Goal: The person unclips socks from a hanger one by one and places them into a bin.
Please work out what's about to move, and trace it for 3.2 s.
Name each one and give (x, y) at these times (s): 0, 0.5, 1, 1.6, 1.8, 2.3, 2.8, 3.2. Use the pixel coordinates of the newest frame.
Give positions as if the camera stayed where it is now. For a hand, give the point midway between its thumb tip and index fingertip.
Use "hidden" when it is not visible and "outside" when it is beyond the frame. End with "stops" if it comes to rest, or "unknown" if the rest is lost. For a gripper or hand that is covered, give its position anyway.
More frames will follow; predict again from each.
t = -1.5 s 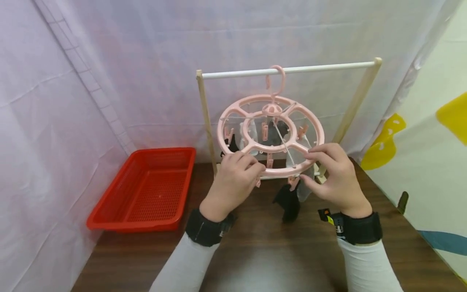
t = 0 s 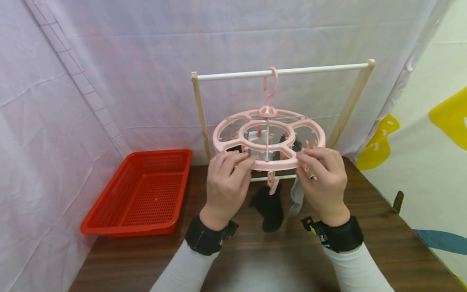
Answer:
left hand: (250, 161) (249, 160) (243, 158) (235, 154) (232, 154) (226, 175) (255, 196) (257, 203)

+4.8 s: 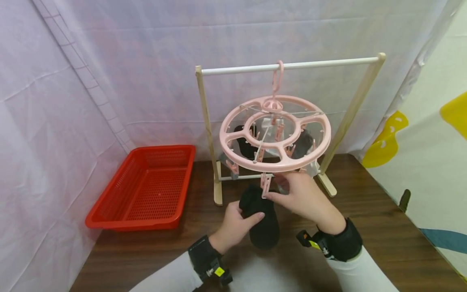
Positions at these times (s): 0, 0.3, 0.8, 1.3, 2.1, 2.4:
black sock: (262, 217) (262, 217) (261, 217) (260, 216) (240, 209) (221, 195)
left hand: (261, 208) (261, 208) (260, 208) (260, 205) (240, 200) (220, 186)
right hand: (263, 183) (260, 185) (262, 178) (262, 178) (268, 171) (267, 170)

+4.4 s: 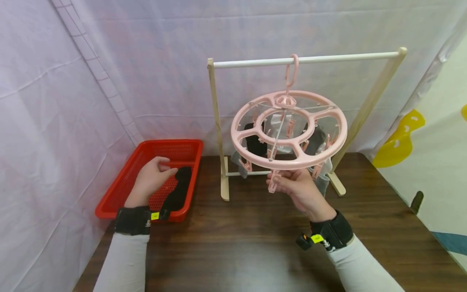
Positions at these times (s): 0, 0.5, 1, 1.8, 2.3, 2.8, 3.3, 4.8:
left hand: (172, 165) (192, 159) (229, 159) (255, 158) (252, 155) (249, 154) stops
right hand: (271, 174) (273, 172) (274, 173) (279, 175) (318, 178) (325, 154) (322, 154) (319, 154)

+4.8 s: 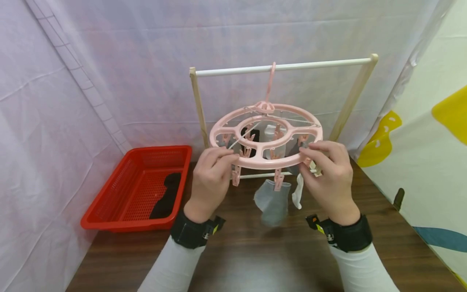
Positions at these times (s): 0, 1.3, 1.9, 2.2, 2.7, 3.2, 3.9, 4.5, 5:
gray sock: (272, 202) (272, 202) (272, 202) (272, 202) (253, 197) (257, 200) (260, 205) stops
left hand: (232, 158) (229, 155) (228, 157) (230, 178) (246, 184) (252, 193) (258, 199) stops
right hand: (298, 155) (293, 156) (295, 154) (294, 154) (293, 156) (290, 156) (292, 158) (271, 187) (258, 180)

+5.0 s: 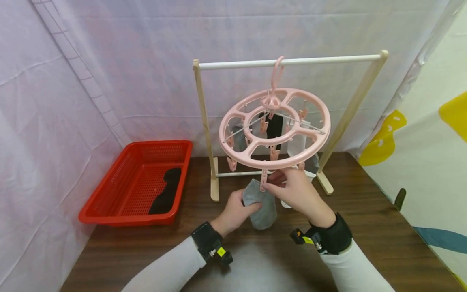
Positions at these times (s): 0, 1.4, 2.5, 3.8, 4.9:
gray sock: (261, 204) (260, 203) (260, 205) (225, 196) (171, 167)
left hand: (260, 198) (258, 196) (259, 198) (225, 186) (171, 155)

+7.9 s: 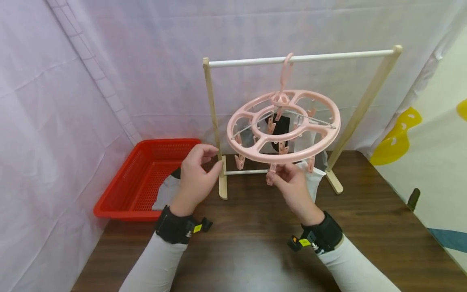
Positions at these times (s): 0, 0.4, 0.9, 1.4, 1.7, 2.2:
left hand: (219, 156) (249, 159) (253, 153) (251, 151) (250, 152) (247, 150)
right hand: (267, 170) (268, 170) (268, 171) (285, 172) (311, 152) (314, 145)

